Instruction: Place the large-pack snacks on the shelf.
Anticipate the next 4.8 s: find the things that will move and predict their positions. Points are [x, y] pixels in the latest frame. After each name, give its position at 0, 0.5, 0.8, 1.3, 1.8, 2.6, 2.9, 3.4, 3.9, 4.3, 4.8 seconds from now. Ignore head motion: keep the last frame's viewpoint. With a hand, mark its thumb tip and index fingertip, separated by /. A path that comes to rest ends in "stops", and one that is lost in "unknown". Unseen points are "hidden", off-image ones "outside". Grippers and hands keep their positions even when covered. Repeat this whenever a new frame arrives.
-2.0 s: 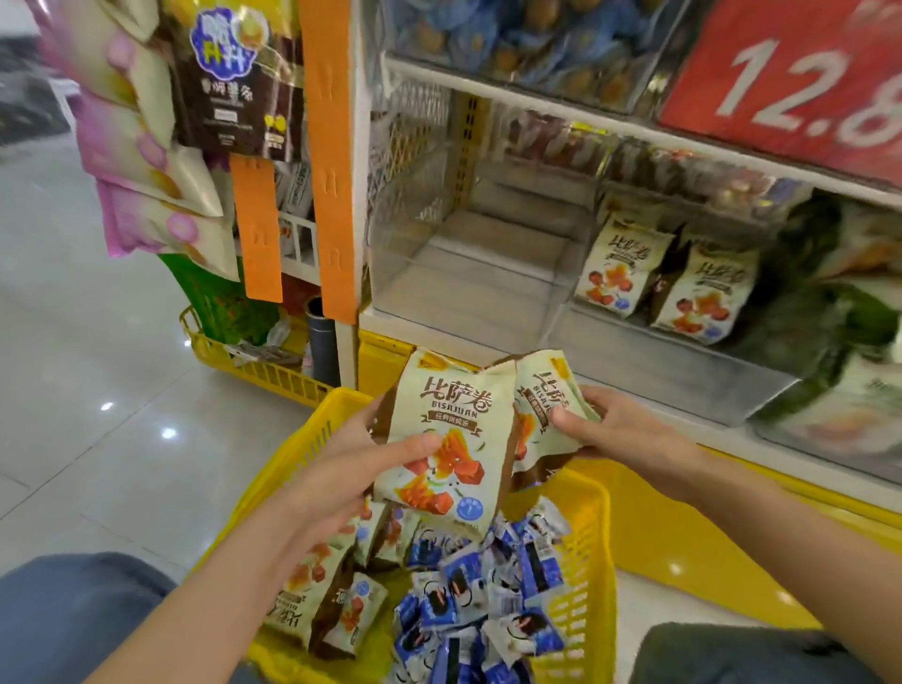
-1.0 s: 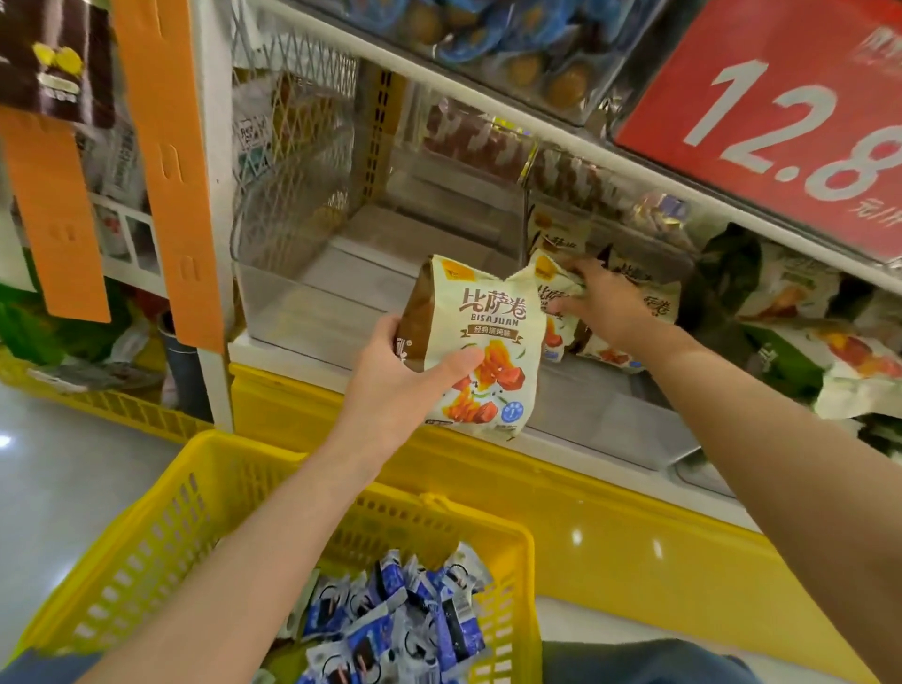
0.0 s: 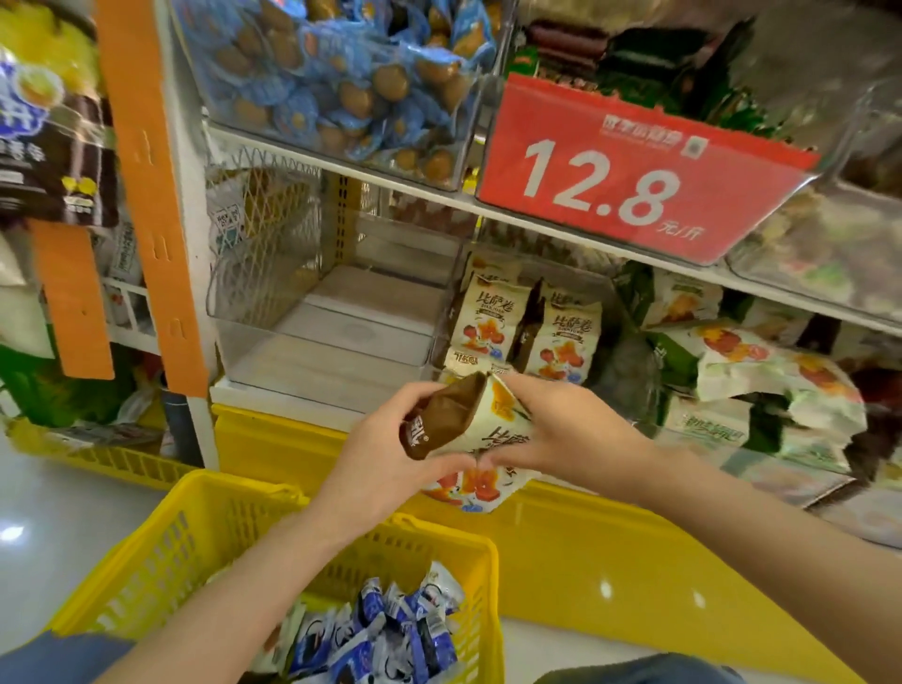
cream and brown pizza-roll snack bag: [468, 364] [468, 364] [468, 364] [468, 364] [470, 350] [476, 354] [473, 357] [472, 357] [506, 316] [510, 302] [483, 338]
cream and brown pizza-roll snack bag: [472, 440] [589, 349] [563, 367] [555, 368] [565, 372] stops
left hand: [486, 462]/[464, 389] [513, 387]/[514, 374] [507, 384]/[508, 385] [496, 378]/[503, 358] [399, 353]/[408, 360] [400, 353]/[412, 365] [450, 337]/[448, 300] [444, 339]/[443, 300] [509, 290]/[489, 287] [442, 315]/[437, 291] [405, 357]/[401, 373]
right hand: [468, 464]/[467, 394] [594, 352]/[613, 300] [566, 356]/[564, 314] [533, 330]/[530, 298] [477, 349]/[469, 326] [484, 357]/[479, 320] [505, 353]/[490, 328] [496, 352]/[491, 359] [543, 279]/[522, 277] [517, 300]/[526, 284] [487, 335]/[499, 284]

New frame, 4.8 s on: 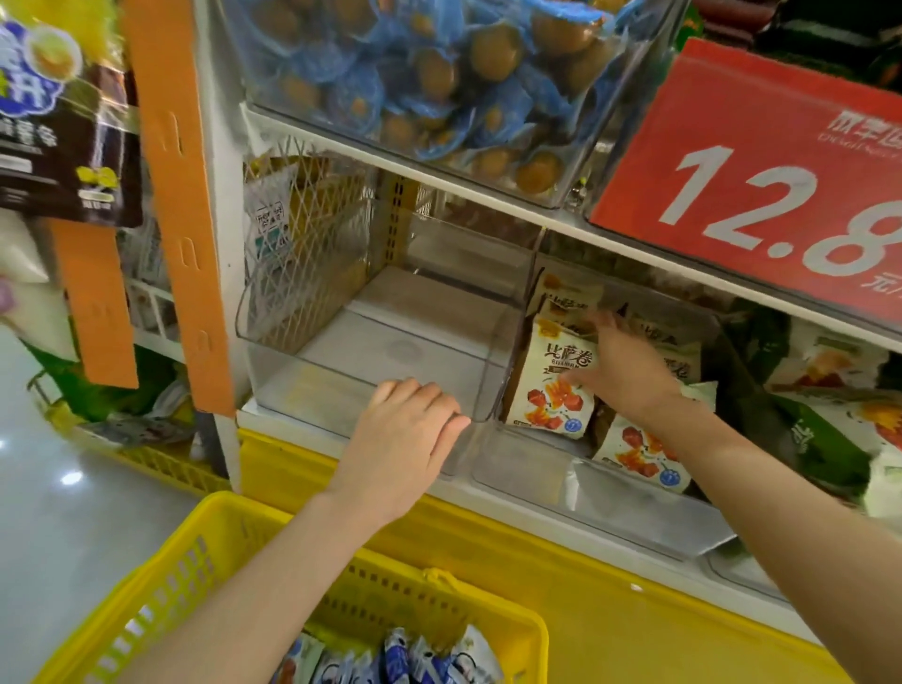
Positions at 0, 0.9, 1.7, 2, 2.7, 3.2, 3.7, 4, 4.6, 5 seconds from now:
cream and brown pizza-roll snack bag: [552, 378] [566, 365] stops
cream and brown pizza-roll snack bag: hidden [201, 682] [232, 638] [226, 612] outside [19, 666] [37, 681] outside [200, 657] [282, 526]
cream and brown pizza-roll snack bag: outside outside outside outside outside outside [248, 677] [326, 570] [370, 599] [428, 562]
left hand: [465, 411]/[456, 423] [148, 633]/[155, 597] outside outside [18, 674]/[8, 651] [27, 658]/[2, 646] [42, 660]/[16, 646] [121, 675]/[112, 667] [235, 639]/[189, 600] [319, 536]/[273, 468]
right hand: [557, 375]/[577, 313] [318, 640]/[324, 595] [228, 646]/[271, 627] [241, 621]/[281, 578] [163, 656]/[161, 637] outside outside/[282, 659] [314, 607]/[349, 581] [346, 652]/[425, 574] [424, 576]/[462, 459]

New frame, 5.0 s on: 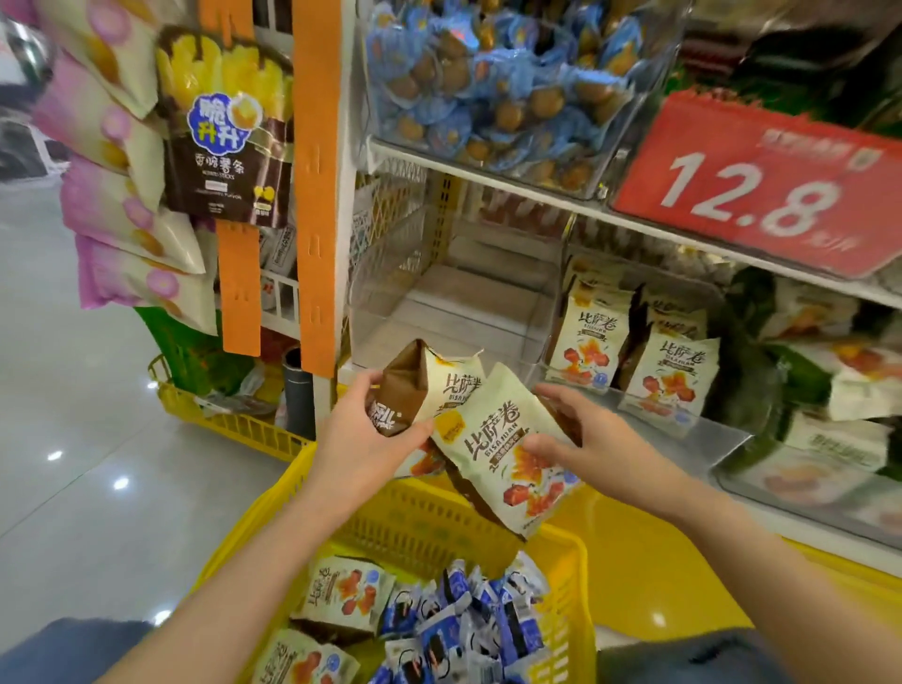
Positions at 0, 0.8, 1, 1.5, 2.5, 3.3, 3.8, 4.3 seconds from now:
cream and brown pizza-roll snack bag: [423, 402] [495, 341] [497, 334] [506, 332] [698, 409] [675, 396] [674, 386] [683, 396]
cream and brown pizza-roll snack bag: [505, 451] [597, 344] [592, 373] [595, 361] [584, 369] stops
left hand: [435, 423]/[402, 379] [488, 338]/[469, 327] [489, 329]/[472, 317] [496, 330]/[480, 315] [667, 426]/[667, 360] [620, 387]/[618, 394] [618, 389]/[618, 393] [602, 399]/[613, 387]
right hand: [510, 442]/[526, 381] [595, 344]/[624, 320] [591, 371]/[617, 327] [584, 368]/[613, 325] [701, 443]/[695, 372] [668, 402]/[667, 341] [666, 389]/[667, 336] [632, 461]/[652, 402]

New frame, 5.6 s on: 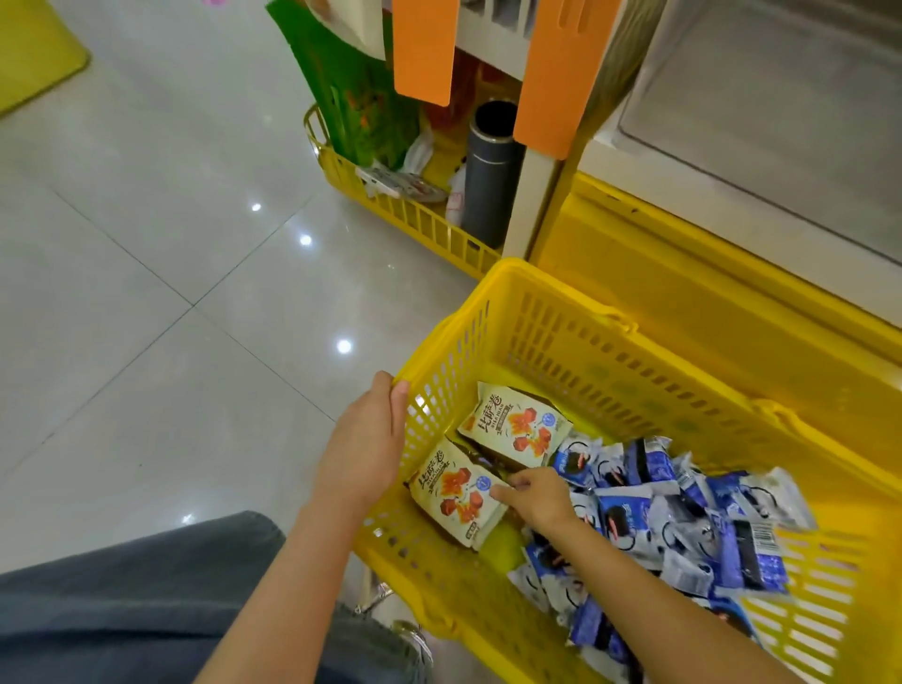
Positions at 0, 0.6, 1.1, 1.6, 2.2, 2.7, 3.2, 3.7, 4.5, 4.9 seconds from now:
cream and brown pizza-roll snack bag: [459, 492] [546, 402] [471, 368] [451, 337] [488, 346] [695, 344] outside outside outside outside
cream and brown pizza-roll snack bag: [514, 424] [514, 424] [514, 424] [507, 432] [521, 450] [784, 422] hidden outside outside outside
left hand: [406, 379]/[398, 408] [477, 414]/[462, 386] [480, 379]/[442, 342] [462, 342]/[427, 314] [497, 352]/[462, 328] [719, 372]/[667, 289] outside outside outside outside
right hand: [489, 485]/[503, 484] [626, 431]/[629, 434] [560, 424]/[545, 406] [514, 443]/[540, 400] [510, 433]/[526, 421] [793, 421]/[796, 386] unknown

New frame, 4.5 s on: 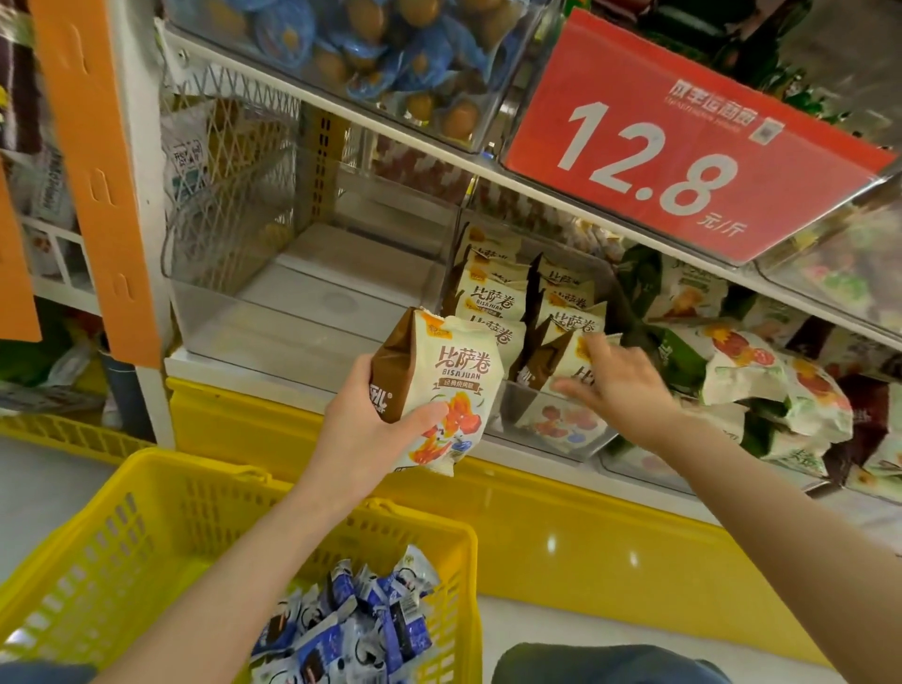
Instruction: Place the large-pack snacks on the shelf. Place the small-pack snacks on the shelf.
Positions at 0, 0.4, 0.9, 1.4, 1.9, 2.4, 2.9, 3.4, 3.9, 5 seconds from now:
cream and brown pizza-roll snack bag: [496, 338] [496, 338] [495, 326] [485, 338] [496, 317] [496, 317] [496, 317] [496, 317] hidden hidden
cream and brown pizza-roll snack bag: [440, 391] [419, 373] [409, 351] [403, 364] [468, 408] [493, 337] [477, 372] stops
small blue and white cookie packet: hidden hidden hidden hidden hidden hidden hidden [300, 652] [311, 657] [150, 676]
left hand: [444, 398]/[409, 359] [422, 374]/[385, 338] [406, 350]/[374, 321] [406, 363]/[372, 325] [473, 433]/[455, 365] [412, 343]/[405, 350] [408, 346]/[405, 350] [368, 389]/[375, 363] [27, 622]/[19, 582] [209, 638]/[205, 633]
right hand: [547, 376]/[578, 337] [513, 309]/[522, 275] [470, 331]/[480, 273] [462, 349]/[468, 290] [446, 418]/[440, 339] [479, 339]/[489, 272] [440, 343]/[464, 305] [438, 406]/[433, 384] [323, 659]/[332, 603] [177, 660]/[184, 624]

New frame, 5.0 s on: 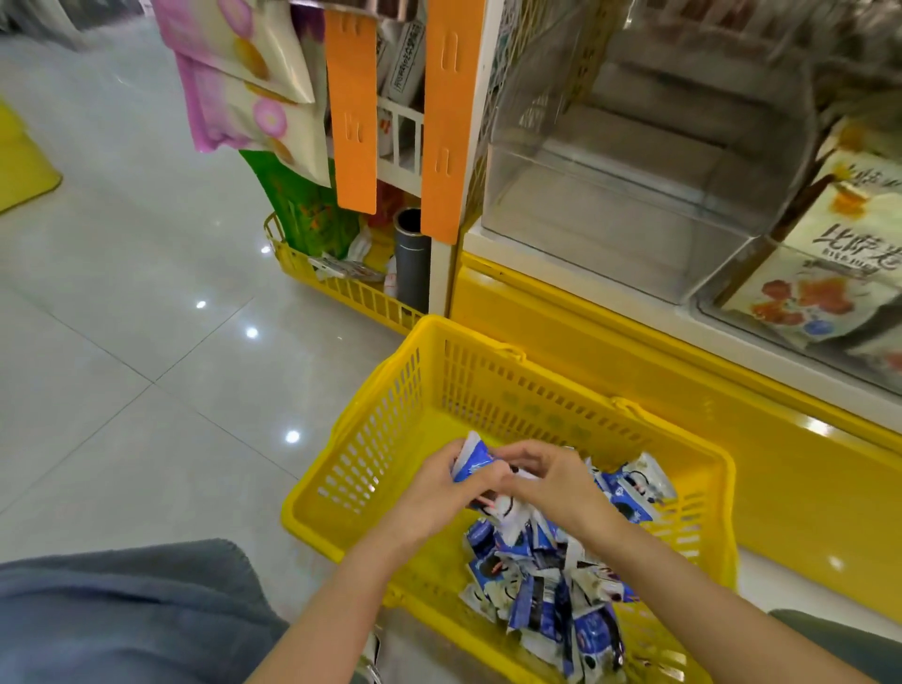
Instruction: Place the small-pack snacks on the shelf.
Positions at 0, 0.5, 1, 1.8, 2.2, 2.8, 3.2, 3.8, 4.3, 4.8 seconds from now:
small blue and white cookie packet: [483, 477] [484, 456] [490, 474] [592, 410] [613, 280] [531, 63] [483, 64] [481, 48] [536, 67] [655, 67]
small blue and white cookie packet: hidden [584, 550] [592, 561] [595, 395] [619, 310] [644, 73] [602, 108] [578, 111] [583, 55] [583, 55]
left hand: [506, 467]/[499, 462] [500, 451]/[500, 444] [501, 453]/[498, 450] [576, 363]/[605, 371] [611, 262]/[591, 253] [546, 132]/[528, 107] [520, 114]/[502, 106] [516, 97]/[499, 96] [542, 131]/[521, 116] [593, 129]/[594, 100]
right hand: [482, 474]/[485, 450] [546, 465]/[541, 452] [599, 546]/[598, 537] [593, 438]/[577, 442] [612, 304]/[626, 272] [631, 83]/[640, 83] [596, 116]/[616, 101] [585, 110]/[596, 85] [547, 111]/[526, 132] [654, 101]/[654, 100]

